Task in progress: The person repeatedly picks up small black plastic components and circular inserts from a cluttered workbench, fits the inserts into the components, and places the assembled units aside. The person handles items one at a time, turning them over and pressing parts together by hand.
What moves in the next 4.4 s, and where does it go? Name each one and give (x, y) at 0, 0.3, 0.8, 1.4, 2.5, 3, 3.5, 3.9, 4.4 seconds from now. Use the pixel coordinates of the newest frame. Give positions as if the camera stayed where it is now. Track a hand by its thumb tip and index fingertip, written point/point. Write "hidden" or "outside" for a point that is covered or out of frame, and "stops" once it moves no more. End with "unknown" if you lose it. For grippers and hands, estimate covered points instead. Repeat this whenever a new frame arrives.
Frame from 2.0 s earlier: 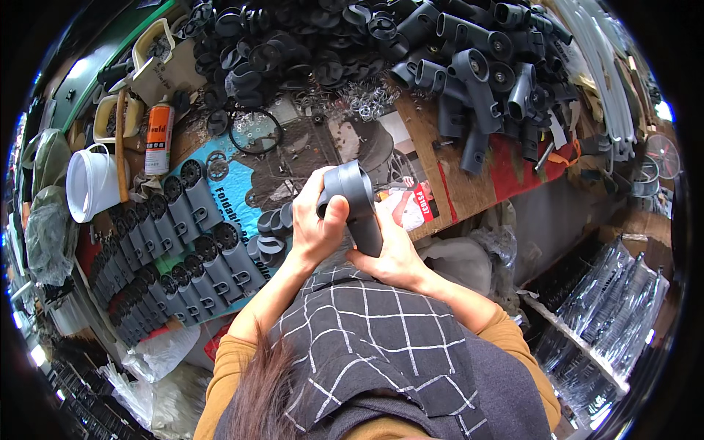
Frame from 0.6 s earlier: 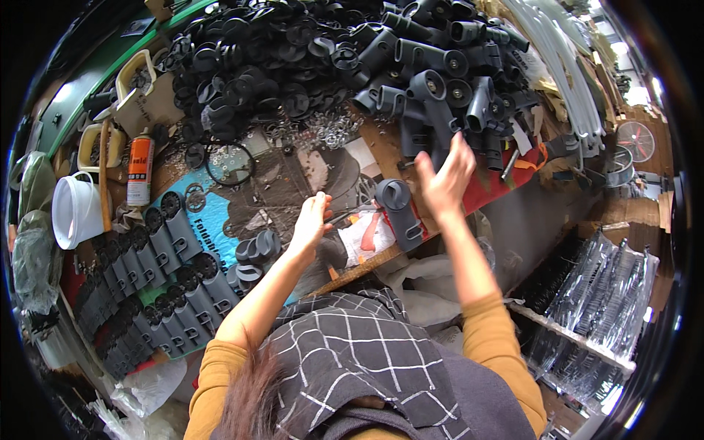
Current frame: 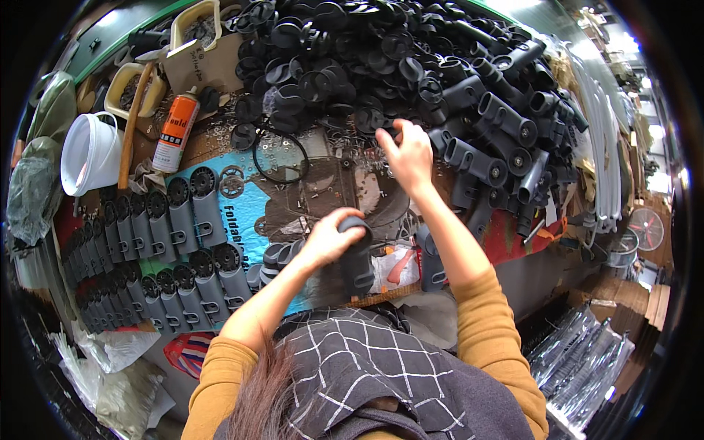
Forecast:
round black ridged insert: (392, 134) (373, 131) (369, 255) (309, 263) (318, 259) (318, 256) hidden hidden hidden
round black ridged insert: hidden hidden hidden hidden (383, 150) (356, 157) (370, 232) (349, 243) (306, 247)
left hand: (361, 231)/(360, 217) (359, 206)/(358, 200) (358, 240)/(362, 232) (313, 259)/(316, 254) (314, 253)/(322, 241) (325, 189)/(335, 189) (353, 219)/(359, 218) (336, 237)/(334, 232) (299, 246)/(295, 234)
right hand: (375, 134)/(395, 127) (385, 146)/(389, 140) (380, 238)/(380, 221) (366, 144)/(374, 138) (376, 147)/(380, 146) (374, 168)/(372, 158) (388, 232)/(384, 228) (368, 233)/(371, 232) (298, 121)/(300, 106)

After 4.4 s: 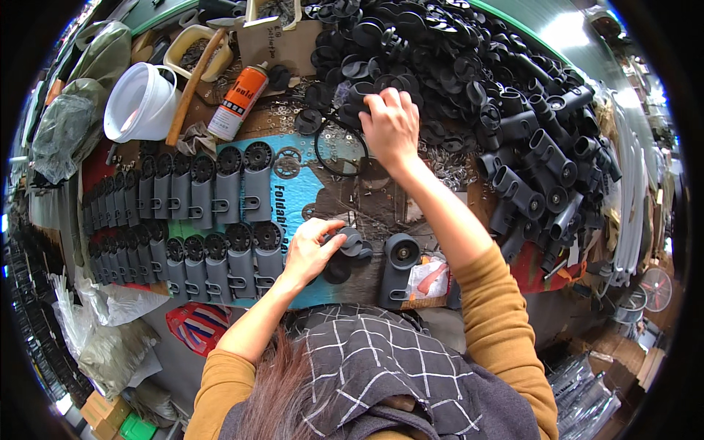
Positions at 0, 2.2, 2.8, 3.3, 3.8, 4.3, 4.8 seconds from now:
dark gray plastic joint housing: (397, 269) (397, 269) (394, 271) (394, 272) (393, 271) (413, 293) (417, 302)
round black ridged insert: hidden (398, 220) (396, 248) (394, 247) (394, 245) (424, 289) (429, 302)
left hand: (343, 239)/(340, 227) (388, 227)/(379, 205) (386, 252)/(380, 238) (391, 256)/(389, 230) (390, 252)/(387, 228) (406, 319)/(420, 260) (404, 327)/(429, 272)
right hand: (365, 118)/(370, 105) (406, 247)/(414, 237) (405, 253)/(414, 249) (405, 247)/(407, 240) (404, 245)/(408, 239) (427, 287)/(427, 287) (433, 298)/(431, 294)

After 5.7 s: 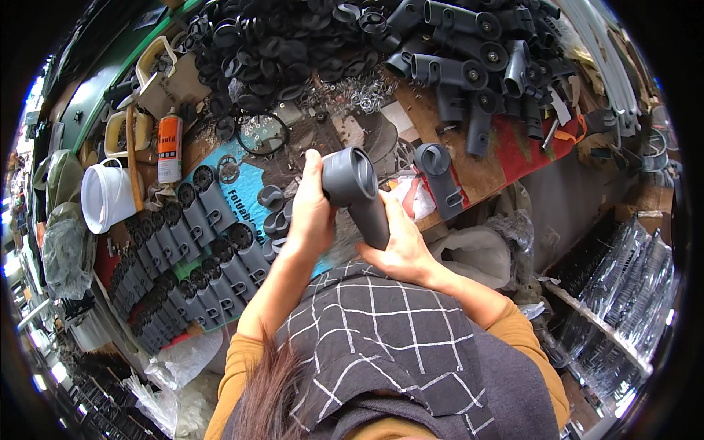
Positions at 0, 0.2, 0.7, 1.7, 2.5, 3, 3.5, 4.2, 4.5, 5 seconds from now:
dark gray plastic joint housing: (439, 179) (439, 179) (439, 179) (435, 171) (484, 275) hidden hidden hidden hidden hidden
dark gray plastic joint housing: (359, 195) (356, 195) (368, 216) (359, 204) (467, 273) hidden hidden hidden hidden hidden
dark gray plastic joint housing: (481, 123) (481, 123) (481, 123) (481, 123) (481, 123) (479, 115) (372, 176) (378, 196) stops
round black ridged insert: (364, 173) (361, 175) (376, 192) (351, 160) hidden hidden hidden hidden hidden hidden
round black ridged insert: hidden hidden hidden hidden hidden hidden hidden (359, 133) (371, 178) (368, 175)
left hand: (307, 160)/(343, 163) (308, 166)/(340, 162) (321, 173)/(359, 172) (373, 193)/(339, 155) (411, 215)/(412, 198) (387, 209)/(387, 194) (359, 157)/(350, 145) (346, 143)/(343, 133) (362, 181)/(353, 173) (358, 180)/(351, 164)
right hand: (361, 244)/(372, 189) (354, 242)/(366, 189) (374, 201)/(386, 203) (423, 181)/(451, 160) (480, 268)/(469, 265) (461, 130)/(489, 125) (374, 187)/(387, 154) (367, 130)/(363, 115) (381, 175)/(388, 174) (375, 173)/(375, 162)

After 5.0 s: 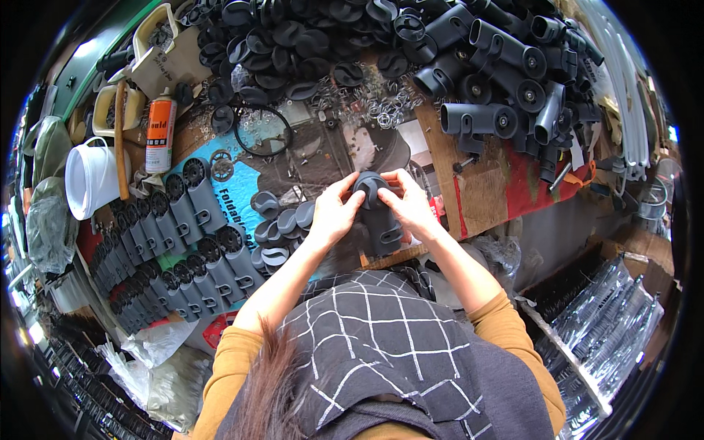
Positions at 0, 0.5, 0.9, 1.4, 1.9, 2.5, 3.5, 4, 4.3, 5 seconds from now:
dark gray plastic joint housing: (377, 216) (378, 215) (371, 223) (369, 227) (379, 240) (387, 237) (380, 246) (423, 191) (432, 199) (432, 199)
round black ridged insert: (371, 191) (371, 191) (367, 192) (365, 203) (395, 227) (404, 225) (396, 231) (428, 175) stops
left hand: (360, 195)/(354, 174) (369, 193)/(359, 173) (378, 193)/(359, 177) (355, 209)/(352, 183) (382, 268)/(377, 201) (397, 269)/(371, 187) (351, 190)/(380, 200) (378, 155)/(382, 166) (366, 171)/(371, 173) (338, 167)/(348, 169)
right hand: (379, 192)/(381, 178) (378, 195)/(381, 181) (373, 201)/(377, 186) (371, 205)/(371, 186) (396, 218)/(397, 221) (414, 231)/(405, 215) (390, 234)/(398, 226) (407, 217)/(448, 178) (455, 158)/(463, 150) (503, 76)/(512, 56)

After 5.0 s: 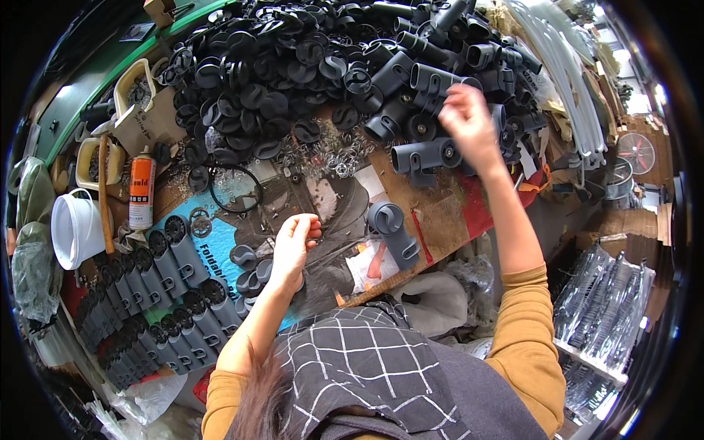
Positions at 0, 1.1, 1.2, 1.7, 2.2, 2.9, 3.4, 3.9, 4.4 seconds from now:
dark gray plastic joint housing: (427, 155) (340, 268) (339, 268) (337, 278) (335, 275) (348, 285) (349, 300) (354, 294) (341, 272)
round black ridged insert: (344, 115) (333, 133) (336, 167) (335, 257) (332, 254) (353, 267) (364, 295) (369, 285) (351, 259)
left hand: (305, 217)/(315, 218) (330, 257)/(316, 236) (330, 259)/(315, 236) (331, 258)/(324, 249) (324, 254)/(317, 235) (345, 302)/(338, 246) (355, 323)/(351, 271) (356, 317)/(352, 263) (362, 301)/(321, 229)
right hand: (442, 111)/(449, 91) (342, 140)/(343, 125) (345, 168)/(348, 153) (346, 252)/(351, 252) (341, 254)/(344, 241) (361, 256)/(364, 262) (360, 295)/(363, 288) (367, 286)/(367, 279) (353, 300)/(364, 236)

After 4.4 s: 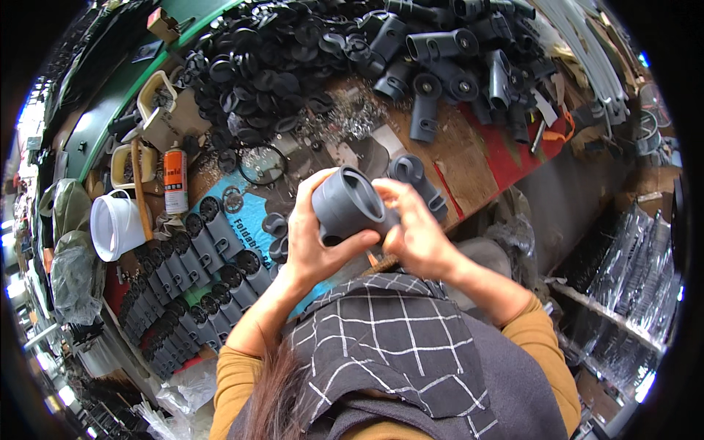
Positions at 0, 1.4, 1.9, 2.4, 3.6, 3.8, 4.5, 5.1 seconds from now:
dark gray plastic joint housing: (418, 184) (418, 184) (410, 183) (445, 251) hidden hidden hidden hidden
dark gray plastic joint housing: (352, 207) (354, 214) (356, 219) (425, 222) hidden hidden hidden hidden
dark gray plastic joint housing: (425, 107) (425, 107) (425, 107) (425, 107) (424, 107) (366, 197) (364, 218) (364, 218)
round black ridged insert: (362, 195) (356, 196) (349, 180) (427, 201) hidden hidden hidden hidden
round black ridged insert: (320, 103) (320, 103) (320, 103) (320, 103) (320, 103) (320, 103) (347, 151) (362, 209)
left hand: (379, 238)/(331, 170) (308, 179)/(339, 179) (373, 213)/(334, 175) (419, 225)/(416, 190) (359, 218)/(355, 207) (350, 179)/(343, 170) (330, 172)/(329, 163) (350, 203)/(348, 199)
right hand: (366, 233)/(376, 176) (349, 267)/(375, 201) (396, 200)/(428, 172) (441, 260)/(421, 245) (402, 131)/(433, 112) (371, 222)/(379, 184) (355, 148)/(345, 145) (376, 190)/(370, 195)

